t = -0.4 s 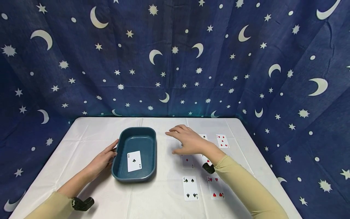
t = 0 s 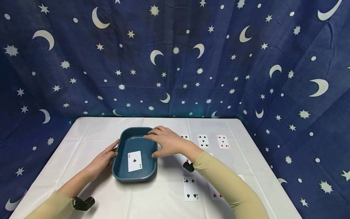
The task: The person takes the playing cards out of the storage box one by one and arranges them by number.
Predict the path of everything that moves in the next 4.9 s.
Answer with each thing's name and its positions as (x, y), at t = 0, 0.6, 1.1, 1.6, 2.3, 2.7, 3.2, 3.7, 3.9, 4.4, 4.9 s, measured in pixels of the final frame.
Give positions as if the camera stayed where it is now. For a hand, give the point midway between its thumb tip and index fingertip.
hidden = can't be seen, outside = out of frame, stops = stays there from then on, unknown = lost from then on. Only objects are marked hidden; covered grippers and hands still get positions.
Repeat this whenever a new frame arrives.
ace of clubs playing card: (135, 161) (135, 161) (135, 161) (135, 161) (135, 162) (135, 163) (135, 162) (137, 156) (140, 155) (156, 149) (179, 146)
right hand: (148, 147) (133, 151) (134, 160) (135, 162) (136, 162) (136, 163) (137, 164) (138, 157) (141, 155) (159, 149) (182, 146)

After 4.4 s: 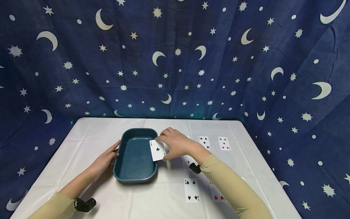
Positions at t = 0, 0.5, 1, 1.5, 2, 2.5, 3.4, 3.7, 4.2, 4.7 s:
ace of clubs playing card: (157, 150) (181, 147) (200, 153) (219, 154) (229, 153) (233, 155) (232, 162) stops
right hand: (160, 150) (183, 148) (203, 153) (223, 155) (233, 154) (237, 156) (235, 162) stops

